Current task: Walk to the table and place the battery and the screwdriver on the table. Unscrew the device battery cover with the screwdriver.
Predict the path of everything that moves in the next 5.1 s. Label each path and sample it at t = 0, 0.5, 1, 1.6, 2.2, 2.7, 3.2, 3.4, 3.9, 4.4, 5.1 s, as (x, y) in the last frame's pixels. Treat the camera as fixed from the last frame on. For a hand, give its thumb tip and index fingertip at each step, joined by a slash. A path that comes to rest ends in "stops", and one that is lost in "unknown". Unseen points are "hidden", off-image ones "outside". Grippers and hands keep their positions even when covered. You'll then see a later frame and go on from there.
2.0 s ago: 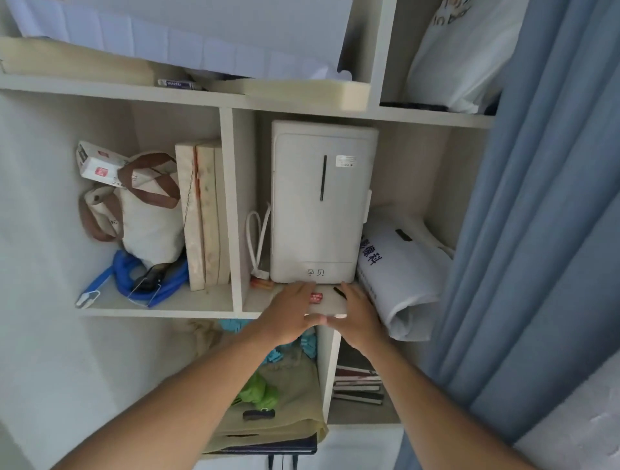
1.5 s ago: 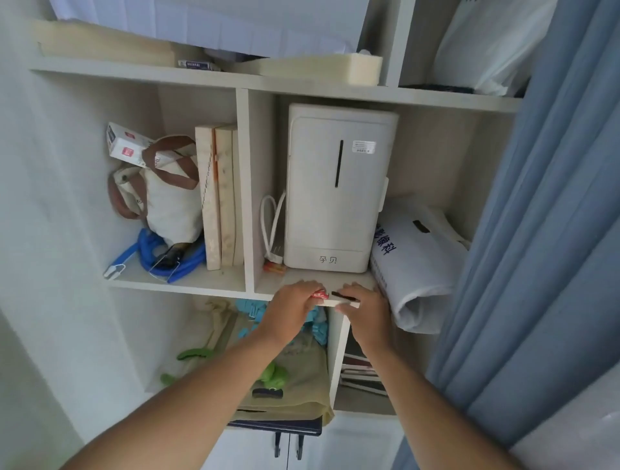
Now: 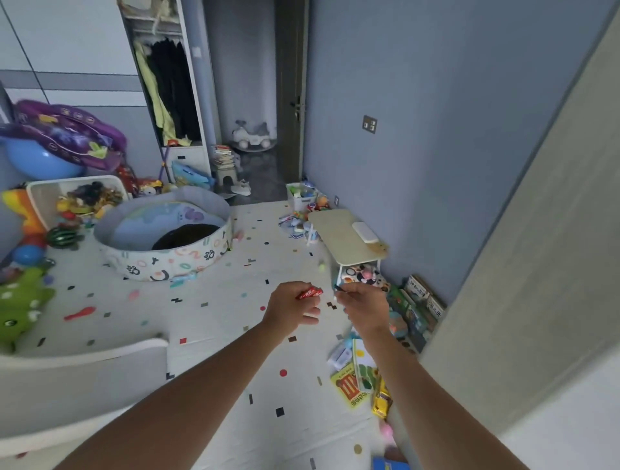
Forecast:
red AA battery: (311, 291) (301, 216) (306, 189) (332, 189) (347, 202) (350, 229) (346, 244) (346, 244) (347, 243) (357, 237) (357, 237)
red AA battery: (308, 295) (300, 218) (304, 189) (330, 188) (345, 199) (349, 226) (345, 240) stops
small black screwdriver: (338, 288) (318, 207) (314, 184) (338, 182) (351, 196) (354, 223) (354, 232) (356, 231) (363, 227) (369, 227) (369, 228)
left hand: (317, 298)/(320, 295) (304, 217)/(305, 217) (305, 188)/(308, 188) (331, 186)/(333, 188) (346, 198)/(347, 199) (349, 224)/(351, 226) (345, 239)/(349, 238) (342, 239)/(349, 238) (342, 237)/(348, 237) (347, 230)/(353, 230) (371, 226)/(375, 226)
right hand: (336, 295)/(333, 296) (317, 216)/(316, 212) (314, 190)/(314, 186) (337, 188)/(338, 185) (350, 199)/(351, 198) (352, 226)/(353, 226) (353, 235)/(354, 233) (354, 233)/(356, 232) (365, 226)/(365, 226) (371, 227)/(370, 226) (371, 228)/(371, 227)

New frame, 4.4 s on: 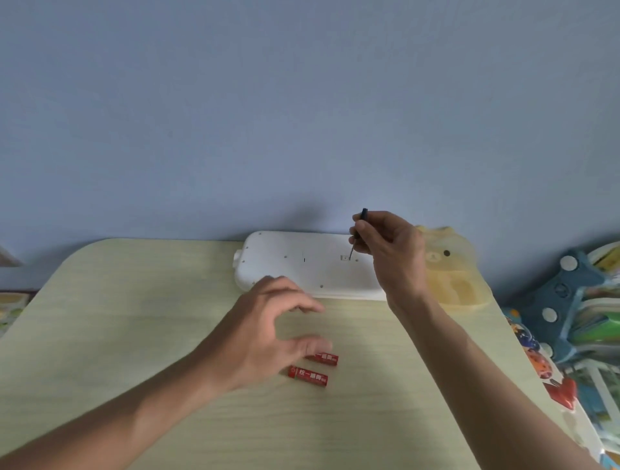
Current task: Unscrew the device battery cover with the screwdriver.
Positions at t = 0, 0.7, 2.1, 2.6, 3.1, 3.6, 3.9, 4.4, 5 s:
small black screwdriver: (357, 234) (350, 236) (352, 236) (352, 239) (370, 245) (368, 249) (369, 248) (371, 245) (376, 336)
white battery cover: (325, 257) (325, 257) (325, 257) (325, 257) (325, 257) (325, 257) (340, 258) (332, 249) (261, 340)
left hand: (333, 350)/(326, 310) (351, 220)/(358, 205) (355, 223)/(361, 219) (369, 231)/(359, 220) (339, 272)/(349, 256) (337, 273)/(347, 258) (338, 272)/(341, 260) (336, 262)/(350, 248) (274, 365)/(276, 330)
right hand: (362, 224)/(356, 220) (353, 227)/(344, 223) (349, 238)/(346, 235) (350, 233)/(348, 246) (370, 240)/(359, 242) (370, 242)/(359, 245) (371, 243)/(360, 247) (371, 239)/(362, 240) (372, 331)/(373, 331)

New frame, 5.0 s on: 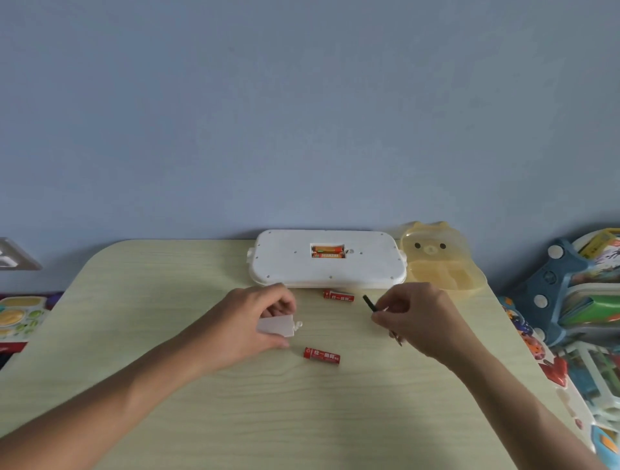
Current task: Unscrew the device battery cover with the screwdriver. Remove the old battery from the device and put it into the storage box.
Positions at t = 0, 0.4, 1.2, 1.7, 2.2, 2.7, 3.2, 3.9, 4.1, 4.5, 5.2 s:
orange and gold battery: (328, 249) (328, 249) (335, 250) (333, 236) (340, 244) (343, 242) (415, 234) (439, 277) (437, 275) (441, 280) hidden
orange and gold battery: (328, 255) (328, 255) (328, 255) (328, 255) (328, 255) (333, 256) (381, 240) (431, 270) (432, 274) (434, 282) hidden
yellow bear-face storage box: (440, 261) (440, 261) (440, 261) (440, 261) (440, 261) (440, 261) (440, 261) (440, 261) (440, 261) (440, 261) (461, 273)
left hand: (291, 347)/(291, 315) (300, 337)/(299, 310) (327, 251)/(344, 250) (332, 229)/(335, 225) (328, 261)/(322, 242) (330, 258)/(321, 253) (377, 242)/(378, 236) (436, 270)/(434, 269) (437, 270)/(439, 270) (431, 303)/(417, 218) (421, 290)/(432, 260)
right hand: (378, 315)/(379, 314) (376, 322)/(378, 322) (352, 268)/(354, 248) (348, 250)/(352, 236) (352, 248)/(349, 250) (354, 249)/(351, 249) (423, 236)/(422, 242) (439, 288)/(451, 288) (441, 287)/(444, 288) (443, 304)/(481, 237) (461, 302)/(486, 261)

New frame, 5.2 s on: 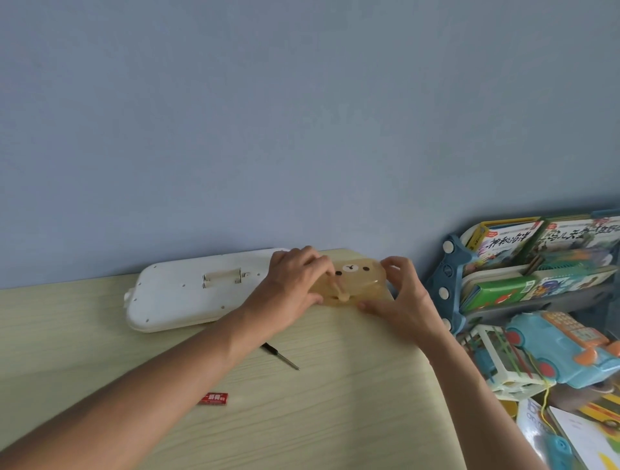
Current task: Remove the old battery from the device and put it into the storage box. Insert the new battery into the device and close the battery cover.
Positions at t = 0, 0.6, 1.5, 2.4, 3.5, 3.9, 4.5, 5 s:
red AA battery: hidden hidden (229, 327) (197, 268) (216, 282) (220, 283) (213, 285) (213, 285)
red AA battery: (213, 398) (213, 398) (213, 398) (226, 323) (242, 266) (240, 261) (234, 270) (225, 276)
yellow bear-face storage box: (355, 282) (355, 284) (341, 283) stops
left hand: (323, 303)/(329, 272) (342, 293)/(330, 277) (234, 341)/(235, 325) (203, 269)/(214, 257) (206, 278)/(214, 271) (220, 280)/(223, 278) (207, 282)/(215, 262) (210, 281)/(215, 261)
right hand: (361, 310)/(381, 266) (363, 286)/(375, 263) (204, 405)/(213, 367) (223, 332)/(226, 331) (241, 267)/(242, 274) (238, 266)/(239, 272) (231, 269)/(237, 266) (232, 276)/(235, 266)

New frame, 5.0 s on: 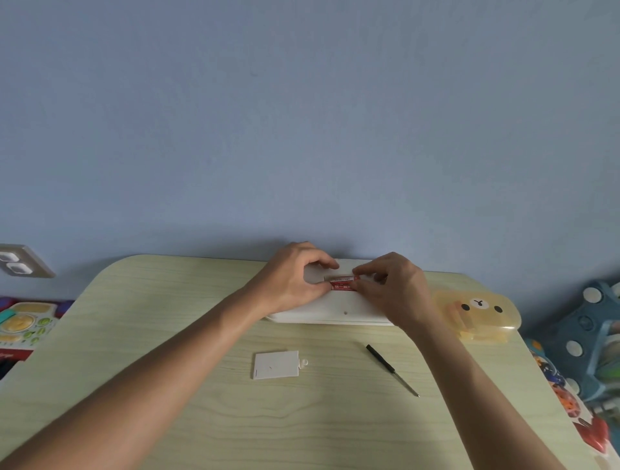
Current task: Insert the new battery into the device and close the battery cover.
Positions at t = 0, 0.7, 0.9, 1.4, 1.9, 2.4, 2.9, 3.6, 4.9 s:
white battery cover: (276, 364) (276, 364) (276, 364) (276, 364) (288, 356) (341, 272) (343, 274) (344, 277) (349, 281)
left hand: (332, 283)/(337, 264) (328, 285)/(335, 270) (328, 286)/(334, 273) (294, 380)/(296, 334) (298, 361)/(314, 344) (348, 266)/(347, 255) (318, 268)/(325, 261) (316, 278)/(322, 267) (335, 285)/(345, 281)
right hand: (351, 282)/(353, 272) (376, 298)/(364, 304) (370, 290)/(355, 289) (356, 305)/(367, 271) (356, 306)/(369, 270) (363, 267)/(360, 261) (360, 274)/(362, 277) (359, 277)/(364, 282) (399, 297)/(362, 286)

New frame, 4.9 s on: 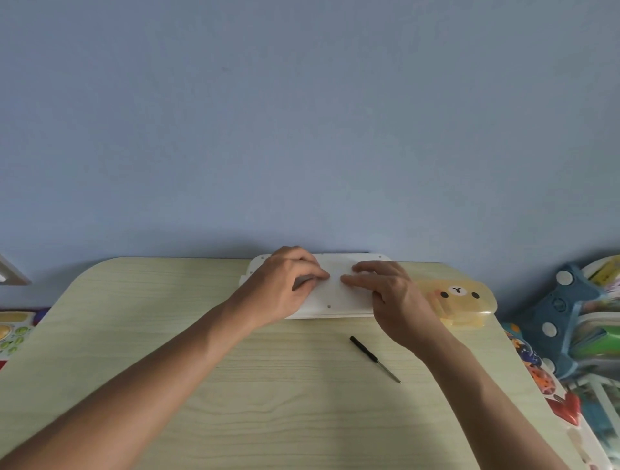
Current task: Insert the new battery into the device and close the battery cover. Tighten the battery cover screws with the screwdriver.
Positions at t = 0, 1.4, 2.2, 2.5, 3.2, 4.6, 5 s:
small black screwdriver: (375, 359) (358, 252) (363, 255) (361, 254) stops
left hand: (318, 279)/(328, 274) (350, 293)/(334, 252) (350, 294)/(333, 253) (349, 293)/(334, 254) (370, 251)/(363, 246) (368, 247)/(368, 240) (364, 245)/(366, 239)
right hand: (381, 287)/(345, 279) (366, 244)/(362, 247) (373, 248)/(367, 251) (364, 250)/(365, 250) (356, 255)/(357, 257) (344, 256)/(346, 257) (346, 256)/(347, 260)

